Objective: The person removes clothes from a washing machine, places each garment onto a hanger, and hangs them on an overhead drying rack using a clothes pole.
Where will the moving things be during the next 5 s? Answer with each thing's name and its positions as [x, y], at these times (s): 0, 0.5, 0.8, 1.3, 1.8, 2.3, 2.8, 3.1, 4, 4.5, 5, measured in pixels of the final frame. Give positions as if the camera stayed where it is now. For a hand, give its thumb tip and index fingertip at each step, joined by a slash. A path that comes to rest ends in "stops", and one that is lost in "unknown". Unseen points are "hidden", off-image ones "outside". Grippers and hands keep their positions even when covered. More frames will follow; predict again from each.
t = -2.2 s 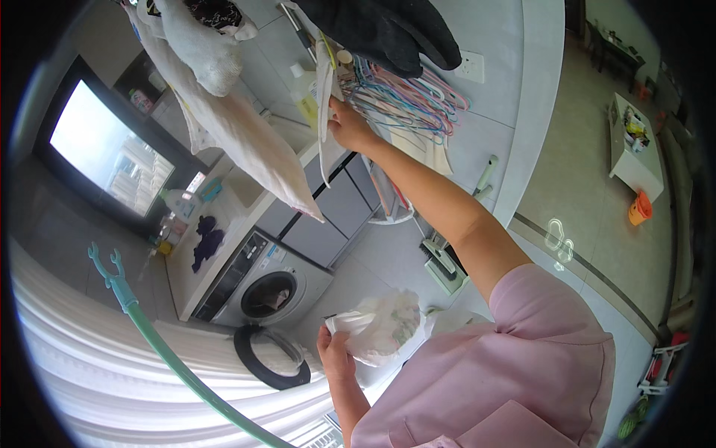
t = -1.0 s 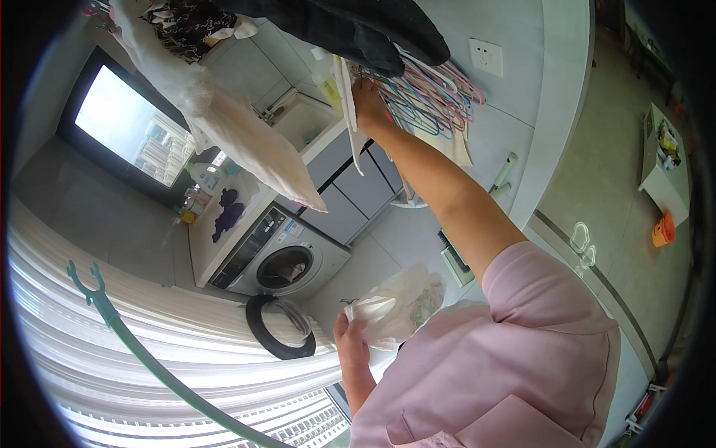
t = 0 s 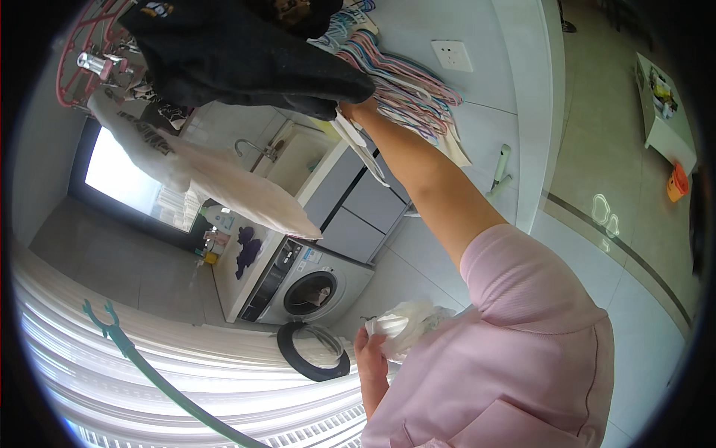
white printed T-shirt: [407, 325] [421, 315] [410, 320] [409, 319] [396, 319] [379, 337] [378, 344] [369, 340] [366, 332] [356, 350] [365, 349]
blue wire hanger: hidden hidden [369, 85] [442, 98] [511, 145] [350, 316] [363, 297] [359, 307] [358, 274] [344, 308] [359, 301]
green forked clothes pole: [173, 394] [173, 388] [176, 388] [189, 375] [210, 375] [229, 404] [247, 432] [259, 434] [230, 440] outside [252, 439]
left hand: [381, 337]/[379, 324] [392, 330]/[390, 317] [389, 328]/[387, 316] [384, 321]/[383, 310] [367, 312]/[367, 299] [350, 332]/[349, 313] [320, 358]/[317, 346] [320, 348]/[318, 337] [327, 375]/[322, 376] [327, 387]/[322, 379] [321, 369]/[319, 367]
right hand: [347, 103]/[347, 98] [345, 80]/[347, 75] [342, 79]/[344, 79] [392, 64]/[409, 65] [545, 146]/[533, 143] [377, 264]/[377, 276] [374, 269]/[379, 269] [362, 295]/[368, 289] [361, 263]/[362, 264] [345, 298]/[349, 298] [362, 287]/[362, 287]

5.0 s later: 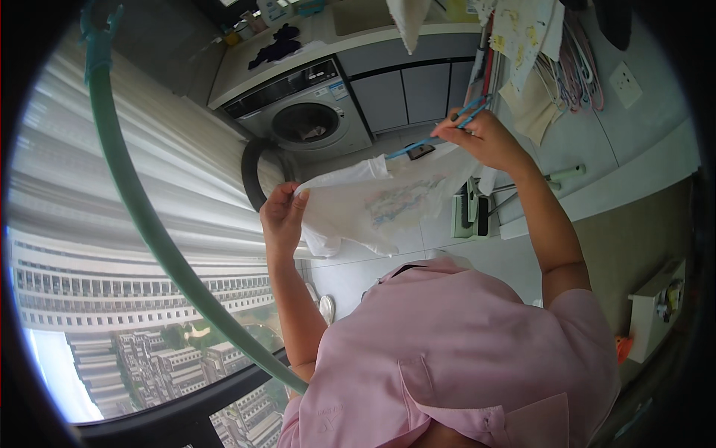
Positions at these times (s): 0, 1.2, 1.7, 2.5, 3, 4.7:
white printed T-shirt: [383, 202] [375, 211] [370, 200] [387, 168] [339, 192] [365, 218]
blue wire hanger: [425, 143] [325, 199] [318, 195] [316, 161] [213, 184] [312, 229]
green forked clothes pole: [162, 249] [144, 228] [150, 237] [155, 191] [74, 230] [270, 279]
left hand: [305, 193]/[301, 188] [326, 187]/[320, 194] [302, 192]/[304, 204] [280, 144]/[294, 143] [146, 181]/[178, 162] [294, 216]/[297, 218]
right hand: [445, 132]/[439, 132] [423, 166]/[414, 164] [435, 146]/[427, 137] [440, 187]/[438, 190] [412, 192]/[407, 201] [425, 164]/[419, 161]

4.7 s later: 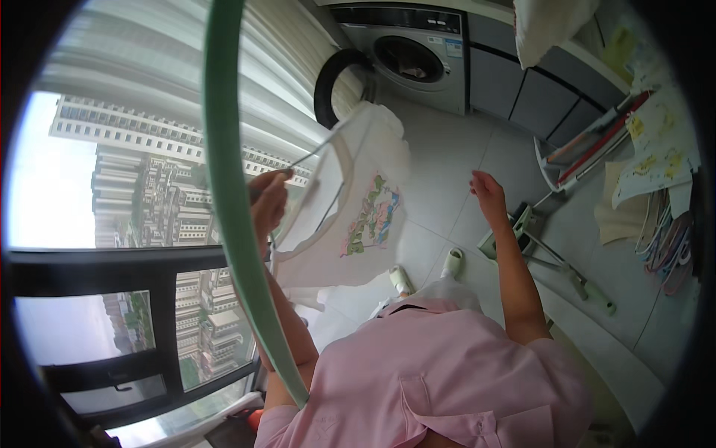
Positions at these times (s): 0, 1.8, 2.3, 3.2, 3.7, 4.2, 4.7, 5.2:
white printed T-shirt: [352, 213] [153, 406] [163, 429] outside [157, 447] outside hidden hidden
blue wire hanger: [296, 196] [99, 335] [110, 362] outside hidden hidden hidden hidden
green forked clothes pole: [235, 224] [196, 387] [199, 382] [193, 397] [166, 429] outside outside outside
left hand: [284, 178]/[292, 176] [204, 400]/[206, 392] [213, 401]/[213, 389] [209, 409]/[206, 399] [140, 437]/[137, 428] unknown
right hand: [474, 179]/[472, 172] [88, 339]/[89, 327] [95, 350]/[99, 343] [106, 385]/[89, 377] [274, 392]/[250, 382] [230, 419]/[233, 416] outside outside

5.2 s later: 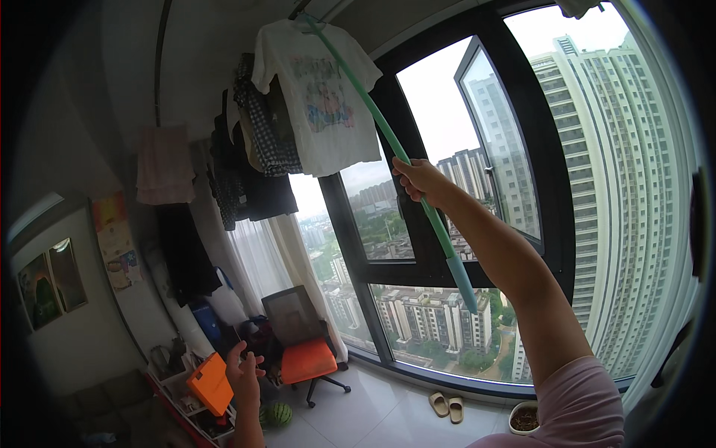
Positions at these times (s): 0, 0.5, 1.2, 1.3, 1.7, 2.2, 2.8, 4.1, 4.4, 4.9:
white printed T-shirt: [321, 99] [328, 114] hidden hidden hidden hidden hidden hidden hidden hidden
blue wire hanger: [310, 25] [327, 36] hidden hidden hidden hidden hidden hidden hidden hidden
green forked clothes pole: [401, 157] [471, 189] [646, 318] [660, 322] hidden [681, 243] hidden hidden hidden hidden
left hand: [252, 353]/[246, 343] [326, 357]/[322, 349] [615, 298]/[614, 295] [636, 299]/[636, 296] [670, 310]/[669, 310] unknown
right hand: [397, 159]/[398, 175] [473, 244]/[469, 253] [634, 338]/[630, 357] [650, 337]/[642, 358] unknown

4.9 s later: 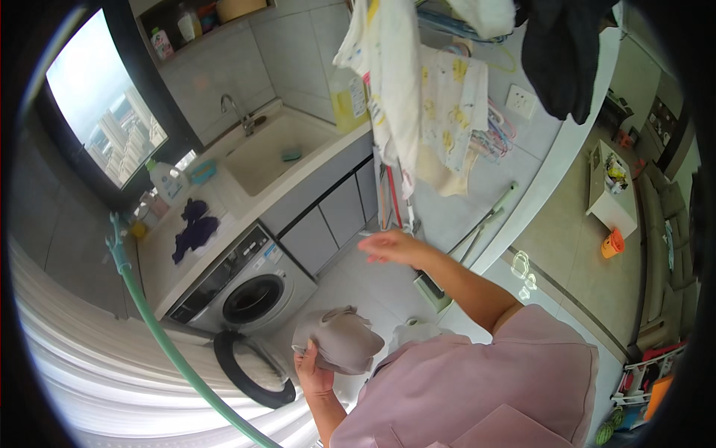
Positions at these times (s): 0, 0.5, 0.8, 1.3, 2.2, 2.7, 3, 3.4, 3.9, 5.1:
green forked clothes pole: [179, 361] [191, 317] [177, 312] [178, 335] [200, 371] [195, 361] [215, 354] [230, 372] [225, 406] [267, 394]
beige bra: [341, 339] [362, 293] [380, 297] [374, 308] [364, 313] [371, 314] [377, 320] [361, 328] [328, 360] [359, 342]
purple wire hanger: hidden hidden hidden hidden hidden hidden [557, 135] [497, 256] [395, 297] [363, 321]
yellow-patterned baby garment on hanger: [451, 106] [451, 106] [441, 91] [434, 91] [462, 139] stops
left hand: [316, 342]/[314, 327] [348, 298]/[343, 284] [357, 291]/[352, 280] [362, 303]/[357, 293] [354, 308]/[352, 297] [356, 308]/[354, 300] [368, 309]/[363, 299] [356, 337]/[355, 323] [323, 379]/[310, 357] [355, 339]/[332, 338]
right hand: [370, 243]/[364, 246] [519, 98]/[518, 97] [477, 109]/[478, 102] [484, 74]/[486, 64] outside [540, 26]/[545, 25] [588, 143]/[589, 143] [495, 253]/[494, 258] [408, 284]/[406, 291] [380, 309]/[379, 315]

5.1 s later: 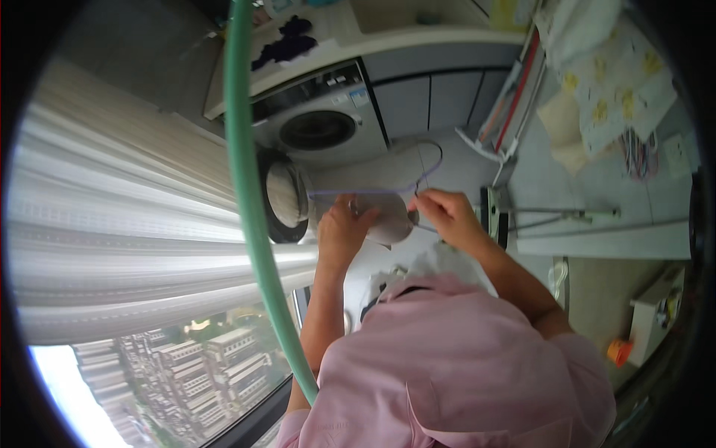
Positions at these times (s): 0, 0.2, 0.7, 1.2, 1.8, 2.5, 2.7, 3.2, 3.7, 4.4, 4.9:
green forked clothes pole: [252, 218] [240, 239] [213, 255] [298, 180] [285, 178] [168, 210] [57, 259] hidden hidden hidden hidden
beige bra: [375, 218] [383, 230] [337, 120] [276, 76] [228, 117] [101, 186] hidden hidden hidden hidden hidden
purple wire hanger: [392, 199] [382, 193] [342, 46] outside [153, 1] hidden hidden hidden hidden hidden hidden
left hand: [373, 212]/[353, 197] [314, 210]/[307, 198] [236, 324]/[237, 252] [305, 264]/[307, 225] [314, 271]/[298, 232] [244, 301]/[214, 253] [144, 340]/[113, 269] unknown
right hand: [417, 199]/[412, 204] [414, 195]/[411, 202] [385, 36]/[380, 50] outside unknown

